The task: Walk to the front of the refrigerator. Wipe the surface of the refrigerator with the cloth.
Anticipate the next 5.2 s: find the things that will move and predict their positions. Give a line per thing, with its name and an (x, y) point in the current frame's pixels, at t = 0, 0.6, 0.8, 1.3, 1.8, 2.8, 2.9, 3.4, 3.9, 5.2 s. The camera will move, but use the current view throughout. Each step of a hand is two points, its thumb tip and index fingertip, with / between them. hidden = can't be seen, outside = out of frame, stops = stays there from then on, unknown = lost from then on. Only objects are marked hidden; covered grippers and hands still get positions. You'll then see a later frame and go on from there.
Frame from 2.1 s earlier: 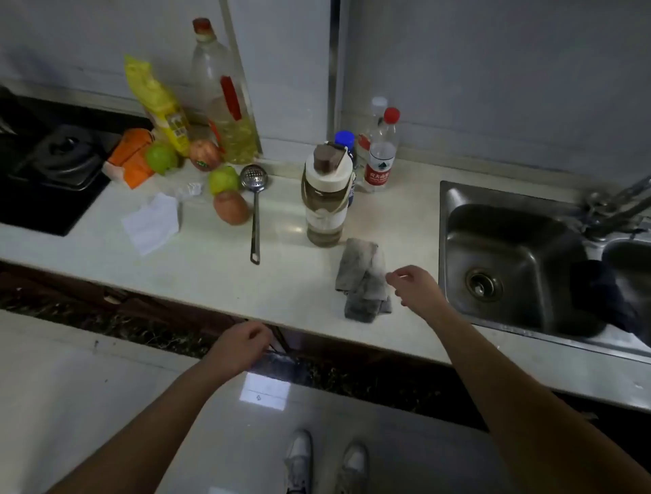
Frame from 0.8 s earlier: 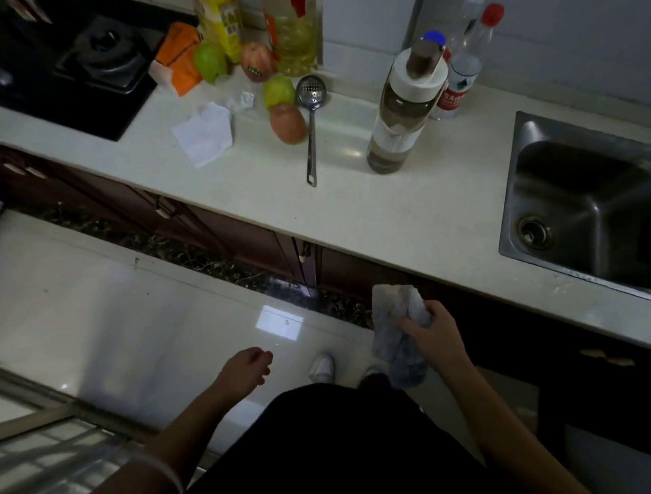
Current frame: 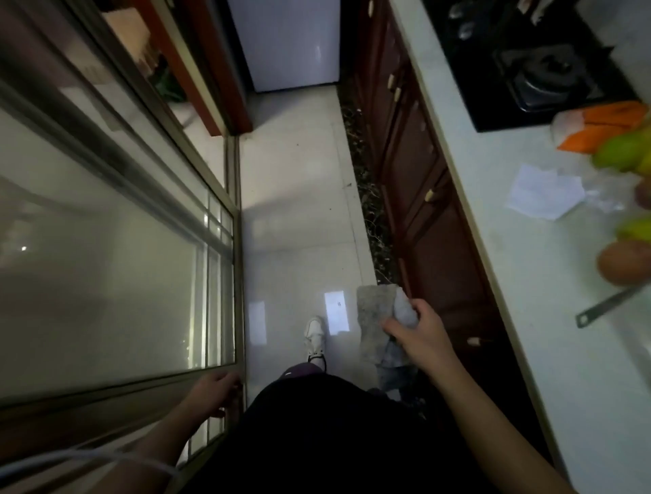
gray cloth: (386, 331) (374, 187) (368, 141) (318, 56) outside outside outside outside outside outside
left hand: (235, 381)/(238, 395) (252, 216)/(257, 221) (245, 195)/(251, 201) (230, 161)/(236, 162) (235, 39)/(237, 43) outside outside outside outside outside
right hand: (383, 321)/(395, 309) (373, 180)/(386, 176) (366, 136)/(376, 134) (315, 58)/(320, 54) outside outside outside outside outside outside

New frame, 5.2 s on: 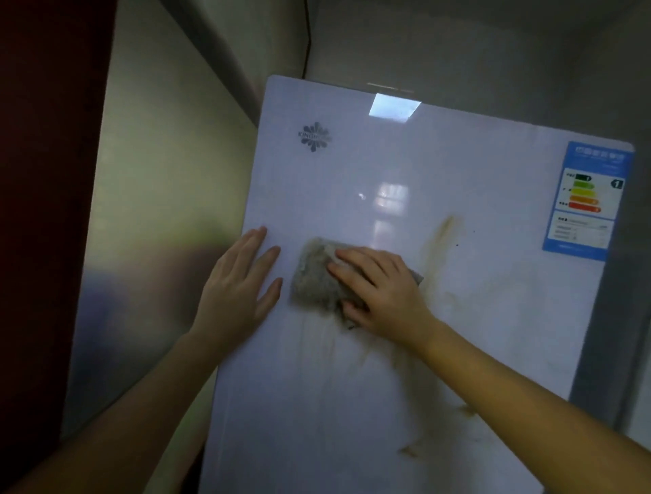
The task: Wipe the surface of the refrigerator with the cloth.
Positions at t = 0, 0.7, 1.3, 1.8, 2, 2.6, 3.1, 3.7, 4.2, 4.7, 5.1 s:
gray cloth: (338, 280) (352, 245) (349, 261) (410, 236) (436, 236) (419, 273) (427, 267) (460, 308) (507, 313) (564, 278) (560, 278)
left hand: (277, 274)/(269, 247) (277, 274)/(269, 246) (278, 274)/(271, 246) (295, 269)/(287, 240) (329, 263)/(321, 230) (340, 268)/(333, 232) (340, 269)/(333, 231) (389, 274)/(380, 236) (400, 280)/(390, 241) stops
right hand: (348, 290)/(336, 259) (352, 257)/(360, 225) (355, 267)/(354, 235) (413, 247)/(420, 214) (431, 250)/(446, 215) (420, 285)/(424, 248) (426, 281)/(432, 242) (462, 320)/(466, 284) (508, 326)/(519, 288) (556, 291)/(584, 255) (555, 283)/(565, 260)

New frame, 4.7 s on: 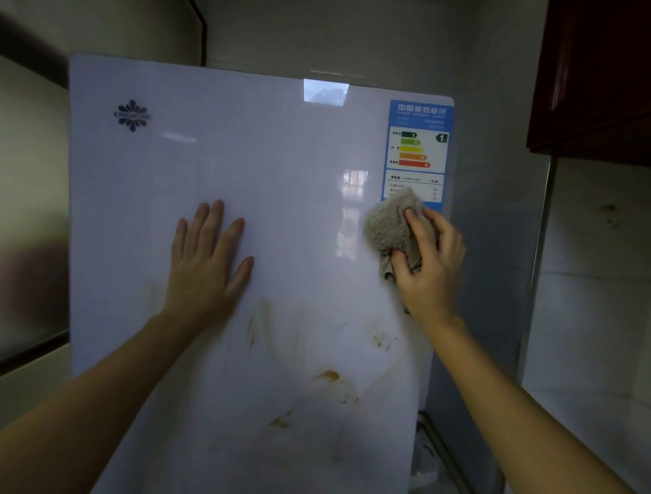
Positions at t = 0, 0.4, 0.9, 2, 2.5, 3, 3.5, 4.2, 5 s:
gray cloth: (401, 234) (395, 235) (388, 252) (345, 271) (394, 294) (401, 364) (339, 355) (237, 341) (228, 298)
left hand: (247, 255)/(233, 216) (247, 255)/(232, 217) (247, 255)/(233, 218) (247, 254)/(232, 215) (246, 256)/(232, 216) (245, 259)/(233, 216) (197, 287)/(183, 247) (162, 314)/(150, 276) (136, 322)/(125, 283)
right hand: (399, 248)/(412, 210) (389, 240)/(400, 217) (375, 263)/(383, 235) (332, 283)/(335, 252) (384, 299)/(402, 272) (392, 353)/(423, 343) (325, 343)/(357, 328) (226, 348)/(227, 320) (218, 305)/(217, 277)

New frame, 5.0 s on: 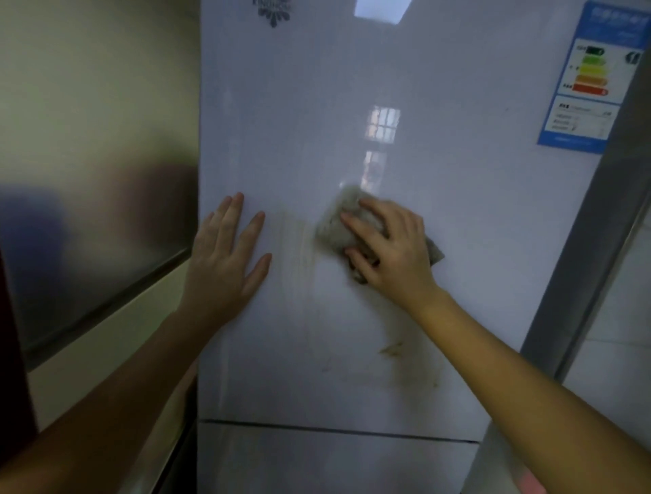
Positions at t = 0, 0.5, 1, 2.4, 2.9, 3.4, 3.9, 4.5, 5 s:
gray cloth: (361, 231) (337, 273) (315, 295) (278, 307) (282, 266) (351, 340) (375, 384) (379, 368) (394, 364)
left hand: (266, 249)/(252, 210) (261, 259)/(244, 220) (247, 267)/(233, 231) (229, 328)/(216, 294) (238, 340)/(225, 307) (272, 348)/(260, 316) (302, 344)/(297, 312) (330, 338)/(327, 305) (351, 345)/(354, 315)
right hand: (349, 238)/(351, 209) (324, 285)/(319, 259) (305, 305)/(293, 287) (269, 318)/(257, 298) (271, 277)/(265, 247) (341, 346)/(338, 324) (365, 393)/(358, 371) (364, 373)/(372, 349) (379, 366)/(394, 342)

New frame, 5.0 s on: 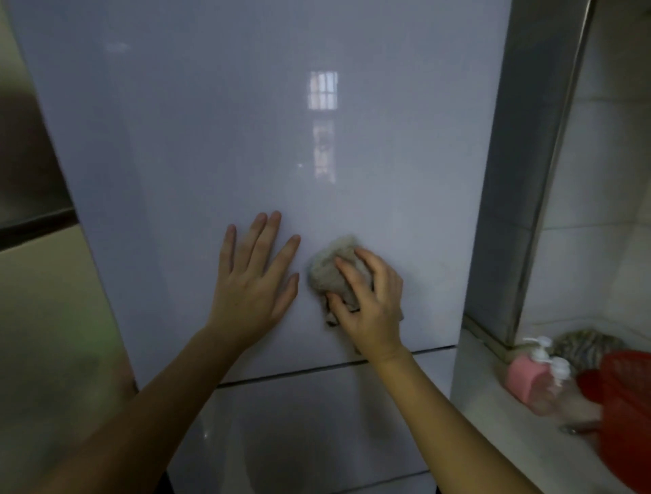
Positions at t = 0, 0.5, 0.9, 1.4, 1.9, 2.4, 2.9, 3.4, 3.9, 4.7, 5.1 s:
gray cloth: (345, 278) (377, 278) (441, 278) (405, 290) (411, 303) (407, 302) (391, 285) (369, 271) (355, 271) (275, 226) (263, 309)
left hand: (292, 267)/(288, 232) (290, 266)/(288, 233) (291, 270)/(286, 238) (291, 276)/(288, 243) (288, 275)/(284, 243) (282, 278)/(282, 243) (285, 278)/(282, 244) (227, 301)/(215, 264) (220, 321)/(205, 282) (196, 345)/(180, 312) (196, 345)/(181, 312)
right hand: (330, 285)/(340, 254) (360, 279)/(379, 251) (442, 262)/(473, 254) (397, 281)/(424, 268) (410, 287)/(441, 286) (402, 287)/(427, 283) (377, 281)/(399, 265) (353, 268)/(369, 246) (334, 274)/(347, 246) (247, 239)/(245, 203) (251, 321)/(230, 302)

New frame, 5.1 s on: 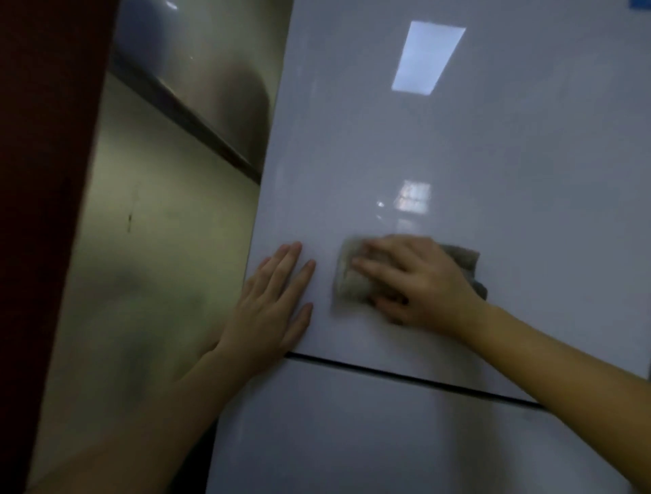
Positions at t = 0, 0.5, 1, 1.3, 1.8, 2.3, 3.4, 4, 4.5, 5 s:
gray cloth: (392, 273) (380, 343) (313, 299) (407, 328) (540, 383) (539, 377) (356, 444) (345, 391) (410, 238) outside
left hand: (307, 298)/(306, 259) (289, 340)/(281, 296) (278, 359)/(264, 319) (280, 357)/(267, 317) (373, 355)/(367, 308) (369, 365)/(361, 311) (284, 369)/(280, 326) (256, 420)/(248, 375) (312, 264)/(303, 230) (361, 30)/(348, 8)
right hand: (374, 285)/(361, 256) (359, 357)/(346, 324) (291, 319)/(282, 280) (386, 336)/(383, 300) (517, 383)/(533, 345) (517, 364)/(549, 335) (340, 451)/(324, 421) (326, 401)/(315, 367) (391, 241)/(391, 211) outside

